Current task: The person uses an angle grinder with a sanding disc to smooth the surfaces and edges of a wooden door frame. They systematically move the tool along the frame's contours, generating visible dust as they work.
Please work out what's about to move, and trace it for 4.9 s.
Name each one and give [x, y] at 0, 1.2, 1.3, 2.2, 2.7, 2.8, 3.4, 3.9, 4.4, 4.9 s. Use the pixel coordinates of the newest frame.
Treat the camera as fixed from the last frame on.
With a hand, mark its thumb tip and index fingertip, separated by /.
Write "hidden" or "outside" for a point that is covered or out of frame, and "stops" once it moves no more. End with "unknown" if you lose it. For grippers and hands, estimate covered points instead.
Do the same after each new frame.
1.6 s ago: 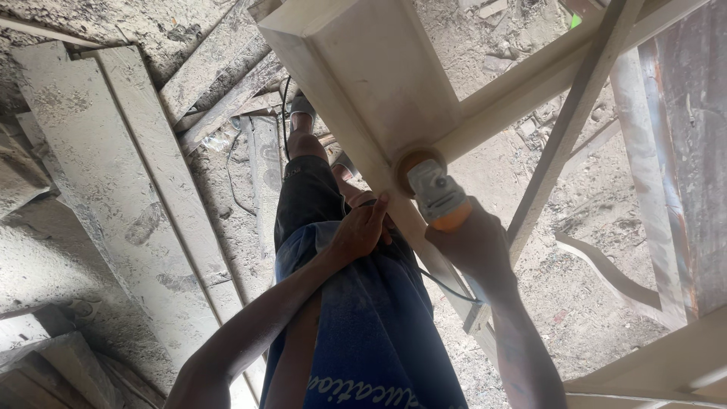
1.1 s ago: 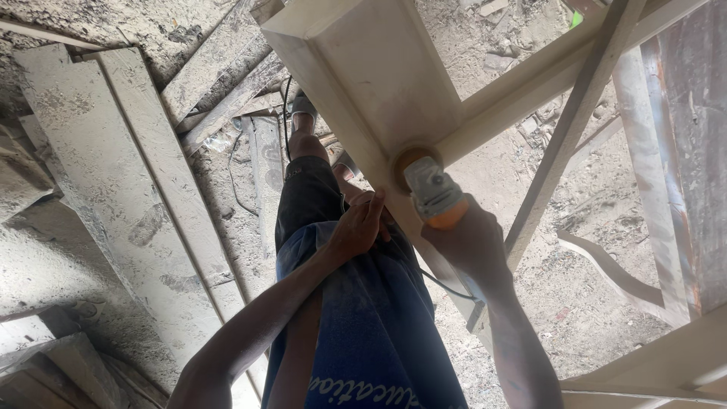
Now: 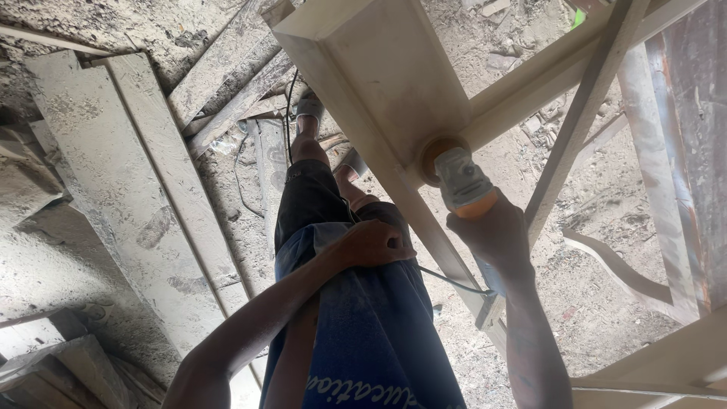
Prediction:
orange and grey angle grinder: [468, 191] [539, 277] [524, 285] [441, 288] [357, 218] [356, 206] [371, 212] [420, 265] [431, 288] [412, 247]
black power cord: [443, 278] [459, 343] [451, 349] hidden hidden hidden hidden hidden [366, 309] [384, 329]
left hand: [411, 254]/[390, 256] [420, 218]/[431, 183] [429, 211]/[441, 175] [339, 91]/[352, 53] [332, 227]/[321, 227] [344, 223]/[325, 221] [366, 231]/[334, 222] [414, 290]/[374, 270] [424, 309]/[385, 285] [405, 268]/[369, 248]
right hand: [451, 218]/[470, 199] [512, 286]/[524, 270] [499, 294]/[511, 279] [420, 304]/[437, 301] [334, 226]/[363, 232] [337, 213]/[362, 221] [353, 220]/[373, 226] [397, 271]/[403, 283] [407, 282]/[407, 295] [394, 255]/[402, 272]

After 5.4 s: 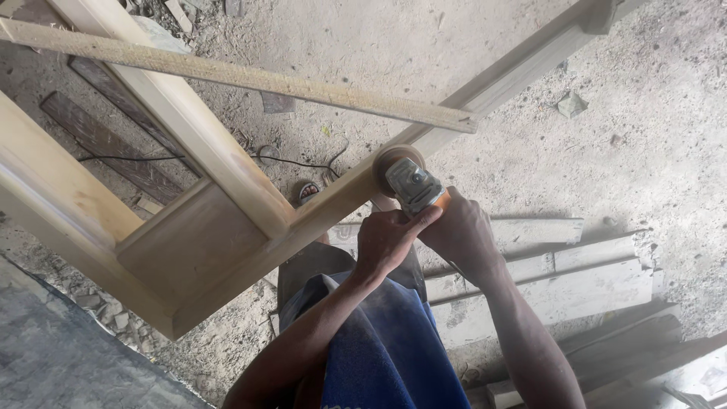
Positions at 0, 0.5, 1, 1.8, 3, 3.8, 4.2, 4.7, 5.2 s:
orange and grey angle grinder: [418, 192] [453, 176] [358, 228] [429, 180] [414, 198] [350, 236] [264, 294] [250, 302] [392, 224]
black power cord: [444, 265] [475, 248] [460, 258] [436, 276] [432, 279] hidden hidden hidden [392, 320]
left hand: [436, 213]/[407, 245] [474, 198]/[442, 232] [373, 249]/[365, 266] [444, 212]/[430, 225] [433, 222]/[403, 252] [368, 261]/[357, 277] [275, 315]/[282, 313] [260, 324]/[272, 313] [386, 260]/[392, 250]
right hand: [414, 219]/[438, 205] [448, 205]/[476, 191] [363, 259]/[390, 235] [427, 215]/[443, 203] [406, 228]/[424, 214] [344, 270]/[364, 256] [269, 321]/[291, 295] [261, 325]/[283, 299] [383, 254]/[399, 248]

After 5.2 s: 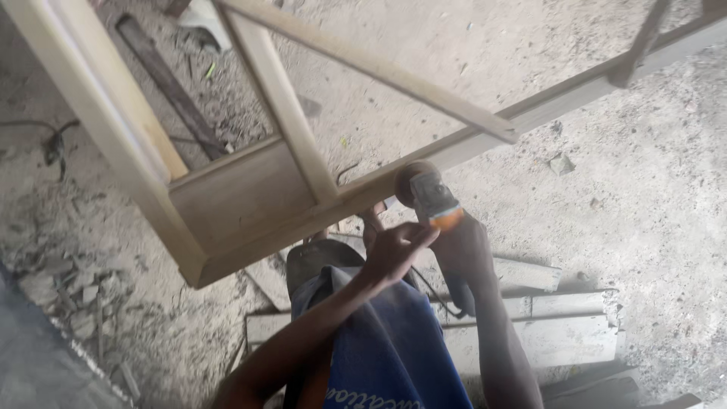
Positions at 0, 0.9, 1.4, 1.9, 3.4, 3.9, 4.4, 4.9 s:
orange and grey angle grinder: [437, 207] [660, 177] [628, 116] [600, 115] [612, 110] [594, 114] [588, 112] [606, 112]
black power cord: [429, 289] [514, 224] [488, 168] hidden [416, 72] stops
left hand: [432, 234]/[428, 235] [577, 261]/[559, 261] [546, 205]/[535, 206] [624, 118]/[586, 157] [638, 119]/[589, 149] [617, 125]/[577, 156] [612, 123]/[570, 155] [627, 131]/[608, 129]
right hand: [426, 231]/[438, 231] [637, 200]/[652, 191] [618, 143]/[625, 134] [598, 146]/[614, 133] [607, 137]/[619, 130] [594, 142]/[608, 134] [588, 141]/[598, 135] [606, 134]/[611, 132]

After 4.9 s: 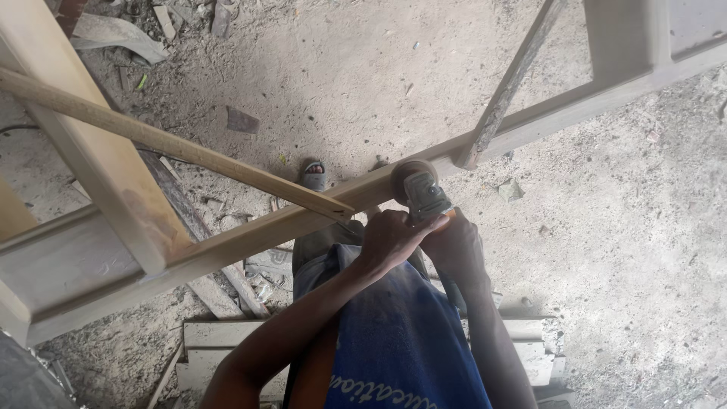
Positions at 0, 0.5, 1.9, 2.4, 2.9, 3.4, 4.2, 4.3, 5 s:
orange and grey angle grinder: [428, 204] [389, 214] [391, 211] [443, 197] [409, 209] [445, 193] [494, 244] [545, 243] outside
black power cord: [196, 171] [196, 171] [196, 171] [196, 171] hidden hidden hidden hidden [387, 287]
left hand: [443, 228]/[438, 218] [403, 234]/[380, 250] [403, 232]/[379, 244] [444, 222]/[455, 204] [421, 231]/[393, 248] [450, 218]/[425, 224] [427, 314]/[419, 273] [431, 315]/[420, 282] [317, 297]/[306, 318]
right hand: [418, 232]/[432, 225] [380, 242]/[402, 233] [381, 240]/[399, 229] [434, 226]/[441, 216] [405, 236]/[427, 227] [431, 215]/[446, 214] [465, 258]/[468, 246] [522, 256]/[523, 237] [709, 245]/[716, 219]

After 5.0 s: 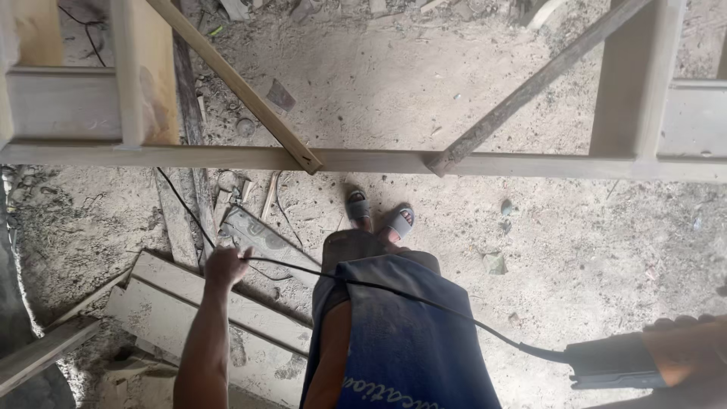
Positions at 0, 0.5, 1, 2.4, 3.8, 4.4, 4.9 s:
orange and grey angle grinder: [653, 358] [639, 224] [606, 182] [612, 189] [610, 193] [587, 190] [517, 189]
black power cord: [329, 276] [446, 272] [509, 254] [489, 204] [507, 204] [488, 196] [440, 191]
left hand: [257, 245]/[238, 261] [355, 298]/[353, 324] [434, 304]/[427, 328] [512, 217]/[498, 220] [616, 209]/[598, 222] [585, 208]/[564, 216] [512, 206]/[499, 215]
right hand: [612, 295]/[628, 279] [626, 223]/[637, 199] [596, 206]/[604, 199] [599, 212]/[612, 207] [599, 214]/[612, 210] [569, 210]/[581, 212] [493, 207]/[510, 215]

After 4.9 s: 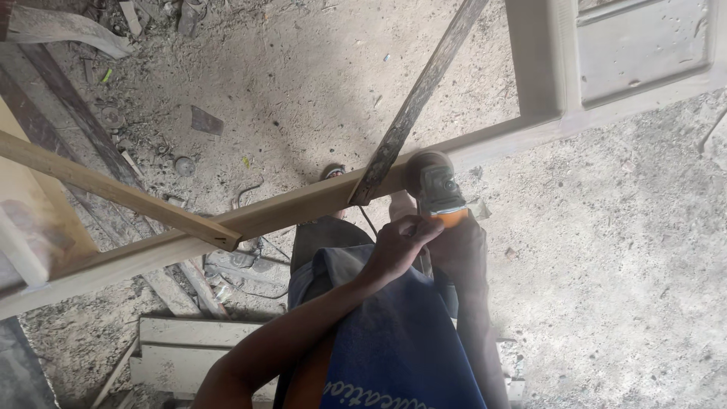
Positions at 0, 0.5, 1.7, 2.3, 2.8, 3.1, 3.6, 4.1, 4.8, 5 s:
orange and grey angle grinder: [443, 201] [476, 191] [402, 224] [401, 240] [404, 228] [416, 218] [457, 204] [510, 183] [439, 207] [422, 213]
black power cord: [369, 223] [438, 197] [362, 262] [364, 279] [371, 280] [383, 278] [418, 268] [464, 255] [401, 269] [382, 278]
left hand: [439, 228]/[435, 230] [469, 214]/[461, 212] [392, 242]/[387, 251] [389, 259]/[384, 265] [392, 249]/[385, 256] [407, 240]/[401, 244] [449, 225]/[442, 226] [506, 202]/[494, 205] [431, 229]/[423, 230] [413, 235]/[407, 235]
right hand: [424, 229]/[445, 227] [455, 218]/[469, 215] [379, 239]/[395, 246] [377, 256]/[397, 260] [380, 246]/[399, 249] [393, 237]/[412, 241] [436, 218]/[455, 223] [487, 203]/[504, 203] [416, 223]/[436, 228] [398, 233]/[418, 235]

